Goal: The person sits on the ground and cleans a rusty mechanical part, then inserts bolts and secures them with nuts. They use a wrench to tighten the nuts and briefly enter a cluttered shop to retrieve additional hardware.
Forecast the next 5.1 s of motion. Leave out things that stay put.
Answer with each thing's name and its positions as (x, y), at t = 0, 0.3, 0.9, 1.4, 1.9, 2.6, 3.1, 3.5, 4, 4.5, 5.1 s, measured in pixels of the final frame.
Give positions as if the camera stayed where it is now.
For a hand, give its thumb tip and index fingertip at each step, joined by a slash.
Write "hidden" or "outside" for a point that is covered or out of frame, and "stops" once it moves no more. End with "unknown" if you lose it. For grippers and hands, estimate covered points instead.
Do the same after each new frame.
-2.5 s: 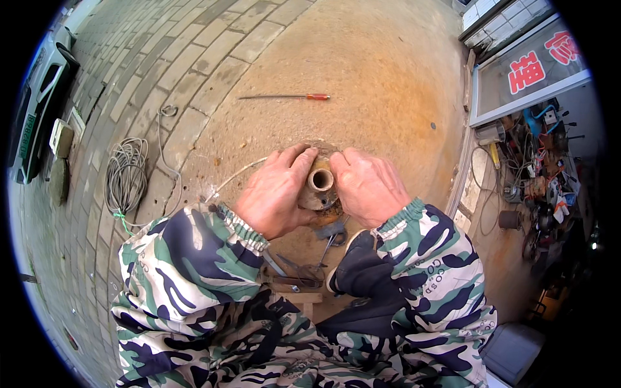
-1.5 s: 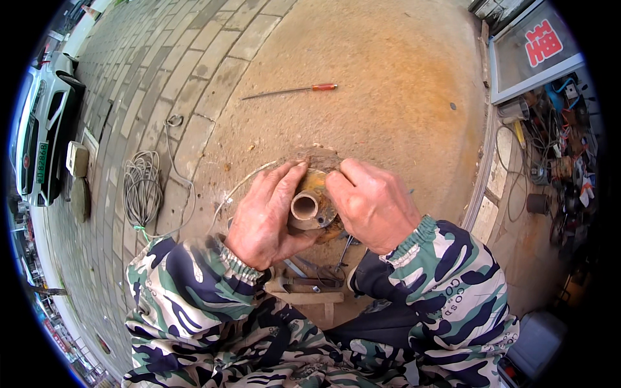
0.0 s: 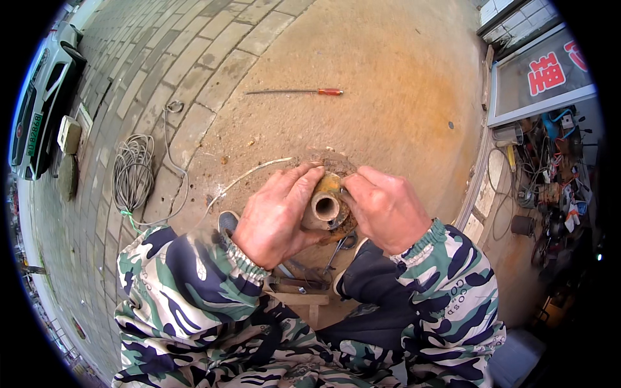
silver hex bolt: hidden hidden hidden hidden hidden (331, 284) (284, 213) (298, 210) (305, 212) (303, 214) (307, 209)
left hand: (321, 234)/(321, 167) (320, 235)/(317, 167) (316, 226)/(316, 161) (276, 226)/(281, 160) (240, 200)/(249, 161) (318, 295)/(326, 274) (276, 220)/(278, 212) (289, 217)/(290, 204) (297, 219)/(298, 207) (299, 220)/(296, 209) (299, 217)/(301, 204)
right hand: (349, 197)/(350, 187) (350, 198)/(348, 188) (407, 156)/(411, 148) (368, 200)/(371, 197) (362, 201)/(369, 197) (330, 292)/(338, 285) (364, 216)/(373, 204) (342, 228)/(362, 185) (324, 237)/(345, 177) (326, 224)/(335, 178) (327, 217)/(333, 183)

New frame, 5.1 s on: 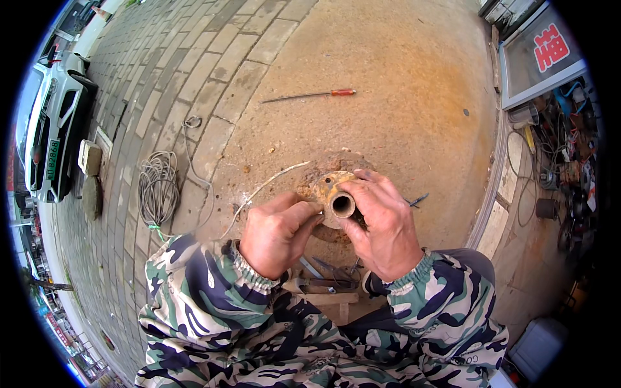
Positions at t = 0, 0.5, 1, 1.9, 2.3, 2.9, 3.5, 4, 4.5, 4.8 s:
right hand: (342, 218)/(343, 185) (339, 212)/(342, 181) (339, 207)/(339, 179) (339, 208)/(341, 181) (339, 207)/(340, 180) (339, 209)/(341, 181) (362, 205)/(358, 175) (364, 190)/(363, 180) (368, 189)/(367, 188) (367, 192)/(366, 184)

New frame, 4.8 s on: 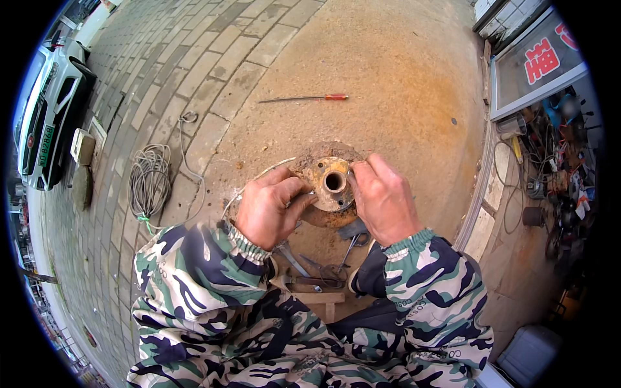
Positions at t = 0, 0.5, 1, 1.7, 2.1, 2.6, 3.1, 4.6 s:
left hand: (311, 201)/(306, 188) (312, 199)/(306, 186) (310, 200)/(304, 187) (311, 201)/(306, 188) (325, 212)/(310, 165) (327, 215)/(318, 151) (337, 219)/(326, 151) (324, 213)/(310, 155)
right hand: (358, 181)/(358, 173) (363, 181)/(362, 177) (364, 181)/(364, 177) (363, 183)/(361, 170) (362, 180)/(360, 170) (360, 177)/(361, 175) (362, 182)/(362, 180) (339, 173)/(344, 168)

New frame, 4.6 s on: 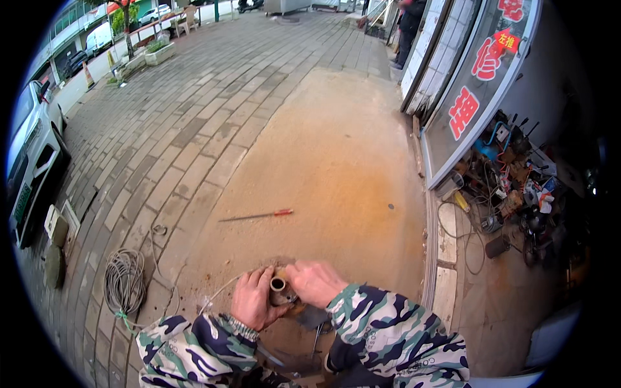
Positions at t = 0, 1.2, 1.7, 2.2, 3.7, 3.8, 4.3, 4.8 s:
rusty flange with short pipe: (280, 288) (276, 287) (276, 287) (276, 287) (258, 287) (272, 284) (276, 288) (279, 284)
silver hex bolt: (263, 292) (263, 292) (262, 294) hidden hidden (232, 295) hidden hidden
left hand: (274, 310)/(256, 270) (260, 309)/(254, 291) (261, 305)/(256, 295) (261, 303)/(254, 298) (245, 309)/(237, 291) (246, 301)/(238, 283) (208, 288)/(196, 273) (209, 289)/(197, 276)
right hand: (278, 280)/(282, 276) (293, 286)/(290, 277) (293, 286)/(295, 280) (293, 286)/(295, 279) (266, 312)/(258, 302) (279, 304)/(277, 299) (280, 292)/(272, 287) (281, 290)/(275, 284)

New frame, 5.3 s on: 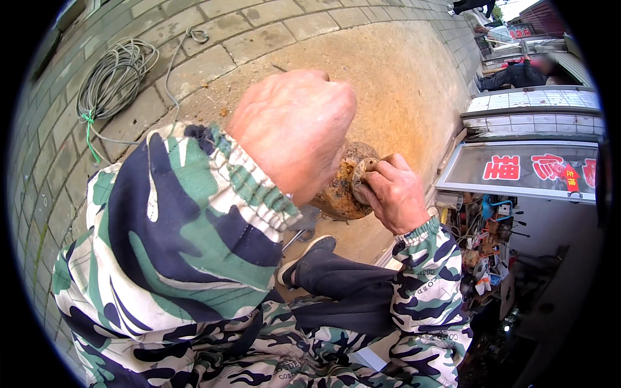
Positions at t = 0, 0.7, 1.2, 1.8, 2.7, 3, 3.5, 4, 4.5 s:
rusty flange with short pipe: (363, 179) (359, 176) (360, 180) (361, 182) (351, 175) (352, 180) (361, 180) (357, 185) (348, 190)
left hand: (328, 141)/(322, 110) (324, 142)/(317, 111) (327, 142)/(321, 112) (330, 156)/(331, 119) (317, 149)/(314, 114) (319, 153)/(316, 119) (329, 159)/(329, 126) (330, 203)/(342, 157) (332, 215)/(361, 162)
right hand: (362, 188)/(370, 183) (357, 186)/(364, 180) (364, 190)/(362, 178) (366, 193)/(369, 194) (353, 187)/(359, 186) (354, 189)/(360, 187) (361, 193)/(365, 188) (374, 196)/(377, 181) (369, 195)/(372, 190)

